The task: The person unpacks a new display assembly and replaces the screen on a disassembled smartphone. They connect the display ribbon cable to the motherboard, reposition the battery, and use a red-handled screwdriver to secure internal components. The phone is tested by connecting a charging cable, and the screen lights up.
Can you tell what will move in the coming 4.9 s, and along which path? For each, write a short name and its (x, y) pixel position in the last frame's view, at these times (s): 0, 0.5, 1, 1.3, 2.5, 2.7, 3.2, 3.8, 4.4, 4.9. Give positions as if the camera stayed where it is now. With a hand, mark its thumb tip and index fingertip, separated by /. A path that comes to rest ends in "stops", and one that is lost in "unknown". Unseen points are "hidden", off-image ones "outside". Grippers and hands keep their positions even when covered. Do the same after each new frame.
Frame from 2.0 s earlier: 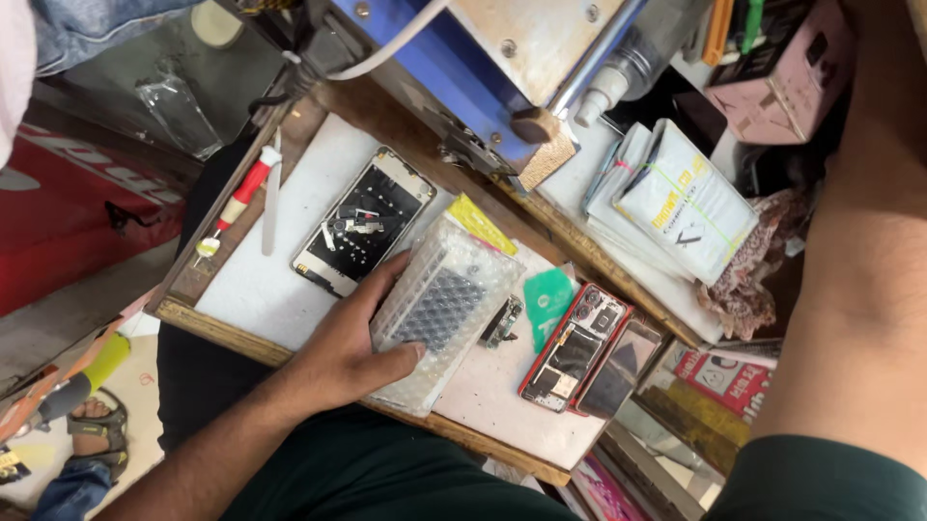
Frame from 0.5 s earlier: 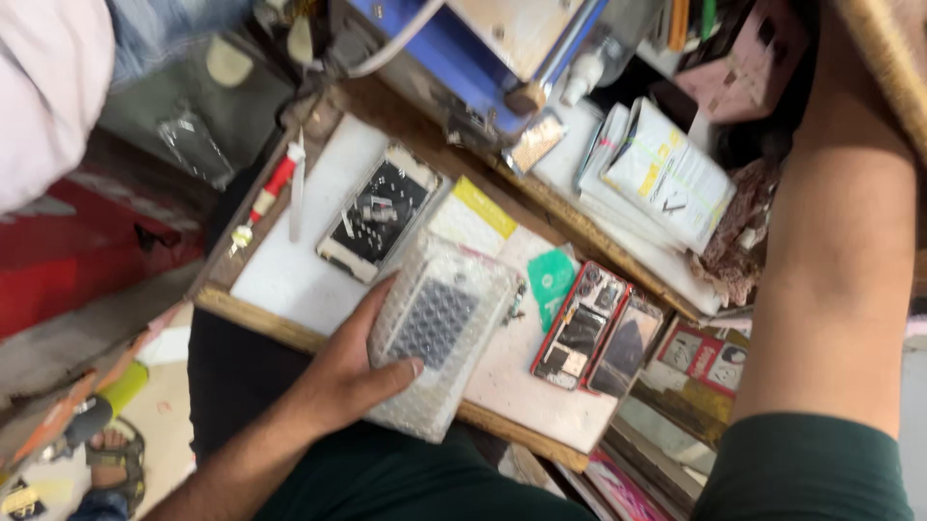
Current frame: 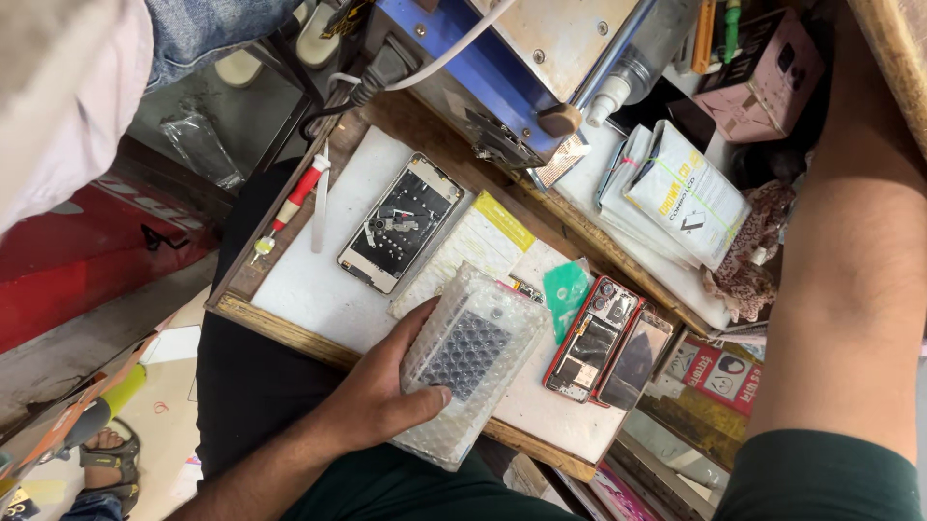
bubble-wrapped screen bundle: (466, 365) (467, 390) (481, 404) (442, 429) hidden hidden hidden hidden hidden hidden
stack of white packets: (676, 198) (676, 198) (676, 198) (676, 198) (676, 198) (676, 198) (676, 198) (676, 198) (657, 196) (682, 191)
left hand: (442, 396)/(444, 300) (439, 419)/(458, 329) (474, 399)/(485, 344) (433, 442)/(444, 371) outside outside outside (835, 147)/(820, 118) (621, 224)/(688, 176) (644, 199)/(713, 182)

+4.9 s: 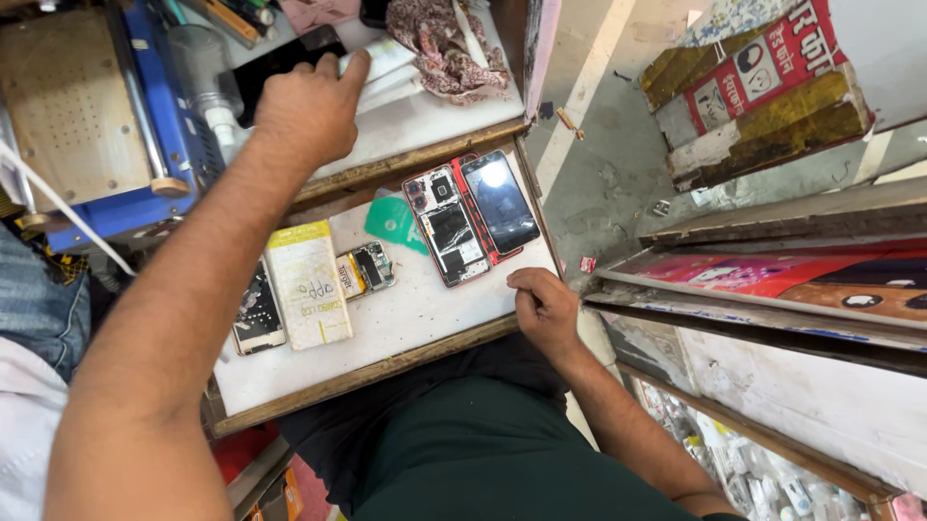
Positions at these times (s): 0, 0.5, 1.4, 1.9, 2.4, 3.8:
left hand: (349, 111)/(366, 48) outside outside unknown
right hand: (525, 285)/(513, 280) (526, 290)/(514, 282) (526, 298)/(517, 295) (525, 304)/(514, 300) (527, 289)/(515, 286) (393, 325)/(377, 312)

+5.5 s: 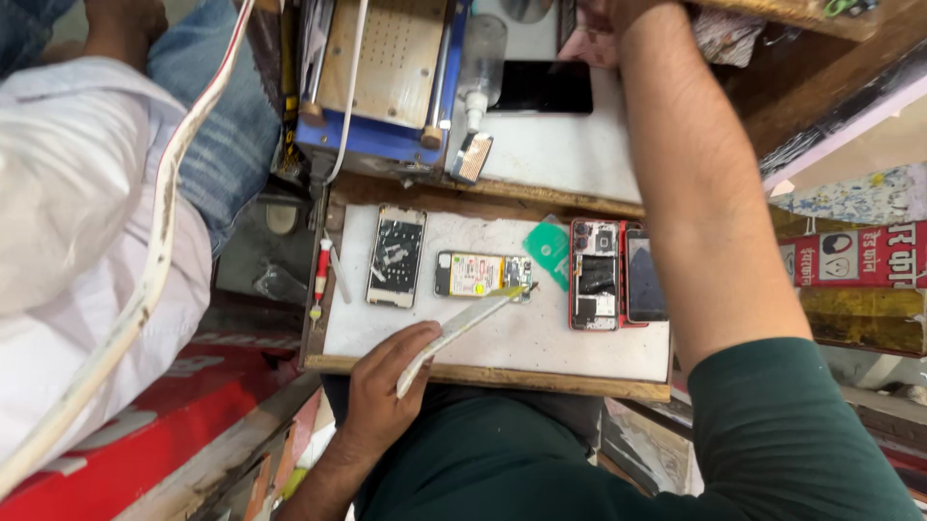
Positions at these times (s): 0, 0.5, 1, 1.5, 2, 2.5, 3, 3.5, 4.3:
white padded pouch with yellow edge: (456, 330) (434, 294) (540, 278) (568, 300) (572, 303) (574, 303) (582, 293) (590, 289) (686, 316)
left hand: (427, 355)/(432, 327) (397, 320)/(418, 306) (488, 313)/(488, 267) (534, 342)/(539, 327) (550, 336)/(560, 317) (559, 324)/(563, 319) (564, 321)/(565, 308) (545, 324)/(538, 305) (524, 334)/(542, 323)

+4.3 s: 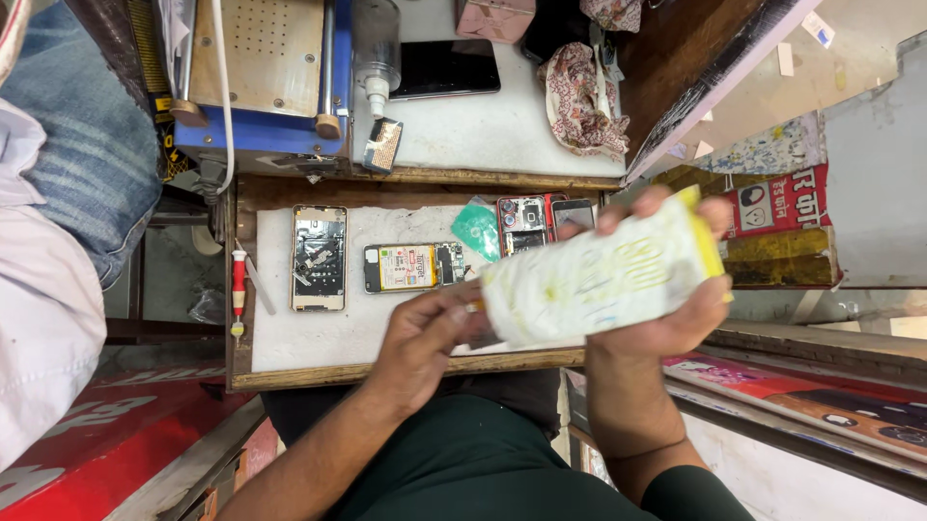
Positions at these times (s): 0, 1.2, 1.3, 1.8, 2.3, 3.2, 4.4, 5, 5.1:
white padded pouch with yellow edge: (601, 275) (522, 282) (523, 277) (511, 291) (503, 270) (492, 246) (496, 237) (469, 222) (474, 235)
left hand: (456, 318)/(474, 304) (477, 313)/(487, 296) (469, 309)/(482, 288) (463, 314)/(472, 294) (475, 323)/(491, 287) (444, 252)/(441, 243) (437, 285)/(435, 272) (497, 302)/(497, 278) (487, 312)/(478, 276)
right hand: (726, 283)/(685, 232) (584, 221)/(549, 217) (577, 221)/(544, 217) (561, 233)/(532, 227) (568, 234)/(544, 200) (540, 247)/(553, 249) (544, 238)/(551, 233) (492, 284)/(500, 251) (496, 283)/(498, 255)

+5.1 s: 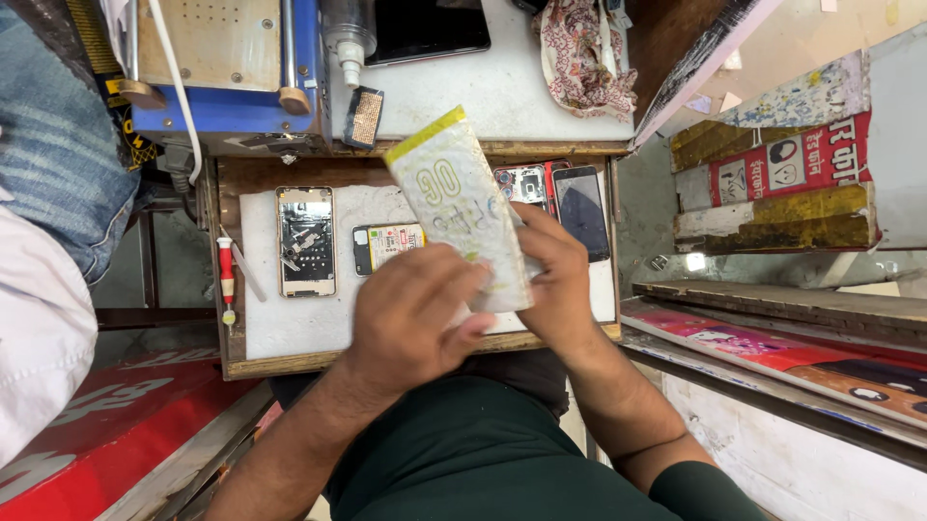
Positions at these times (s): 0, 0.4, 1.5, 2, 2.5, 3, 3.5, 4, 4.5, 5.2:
white padded pouch with yellow edge: (461, 213) (480, 247) (512, 231) (511, 233) (464, 219) (481, 233) (456, 243) (475, 260) (479, 276) (507, 308)
new black display assembly: hidden hidden hidden hidden (481, 279) (471, 295) (458, 287) (446, 280) (441, 298) (434, 276)
left hand: (474, 298)/(462, 259) (392, 241)/(402, 255) (507, 333)/(484, 262) (455, 288)/(434, 259) (435, 277)/(438, 253) (456, 289)/(462, 267) (463, 301)/(462, 290) (419, 295)/(415, 291) (433, 303)/(438, 297) (419, 279)/(417, 251)
right hand: (490, 263)/(491, 232) (493, 272)/(486, 247) (524, 246)/(510, 224) (491, 261)/(495, 238) (471, 289)/(483, 273) (492, 277)/(499, 247) (494, 262)/(490, 245) (537, 231)/(537, 234) (534, 233)/(536, 235) (545, 235)/(554, 226)

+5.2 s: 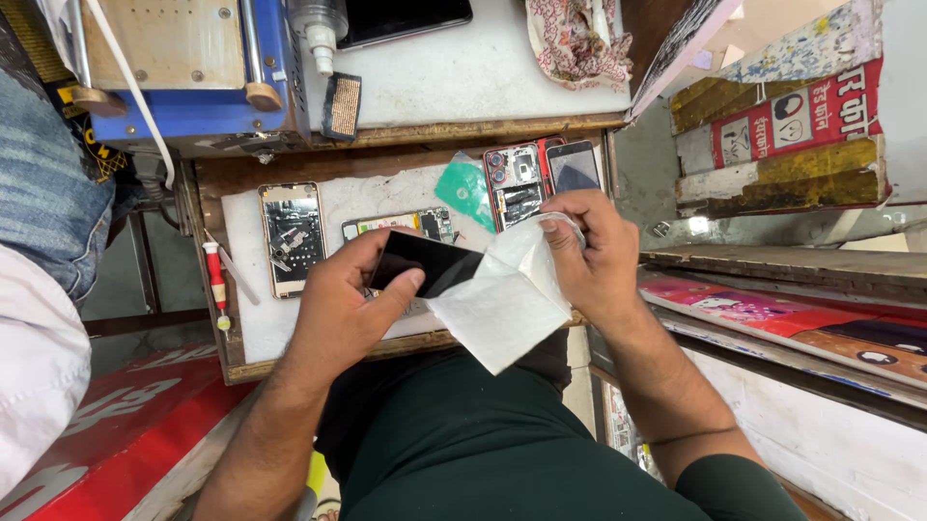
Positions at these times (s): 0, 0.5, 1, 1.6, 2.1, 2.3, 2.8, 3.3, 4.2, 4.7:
white padded pouch with yellow edge: (504, 297) (494, 254) (563, 196) (535, 22) (489, 81) stops
new black display assembly: (427, 268) (393, 276) (254, 278) (300, 271) (291, 269) (352, 268) (333, 271) (303, 257) stops
left hand: (412, 272)/(408, 243) (375, 288)/(368, 281) (262, 296)/(247, 317) (278, 284)/(273, 266) (263, 271)/(253, 249) (315, 258)/(320, 235) (303, 264)/(298, 239) (289, 265)/(241, 236) (417, 244)/(414, 235) (395, 255)/(404, 242)
right hand: (540, 217)/(550, 208) (534, 214)/(547, 207) (616, 170)/(620, 174) (580, 80)/(614, 26) (455, 279)/(443, 250) (439, 284)/(422, 235) (426, 274)/(416, 263) (424, 243)/(422, 227) (443, 282)/(437, 250) (429, 286)/(424, 252)

